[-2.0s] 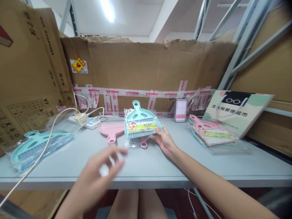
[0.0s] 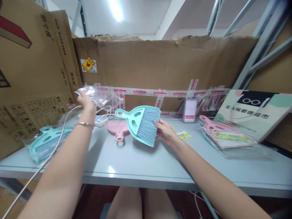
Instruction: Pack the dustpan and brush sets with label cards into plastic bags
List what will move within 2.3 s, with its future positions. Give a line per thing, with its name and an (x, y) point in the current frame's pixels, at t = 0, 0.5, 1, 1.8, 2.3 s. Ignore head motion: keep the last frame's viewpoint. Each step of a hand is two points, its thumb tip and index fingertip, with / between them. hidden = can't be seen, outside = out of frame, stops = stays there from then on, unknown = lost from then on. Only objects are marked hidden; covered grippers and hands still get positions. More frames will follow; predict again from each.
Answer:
teal dustpan: (136, 123) (140, 118) (135, 117) (131, 115) (118, 122)
teal hand brush: (143, 123) (146, 120) (142, 118) (148, 99) (150, 123)
right hand: (151, 121)/(152, 121) (154, 119)/(154, 119) (156, 116)/(156, 116) (148, 107)/(143, 96) (155, 128)/(147, 129)

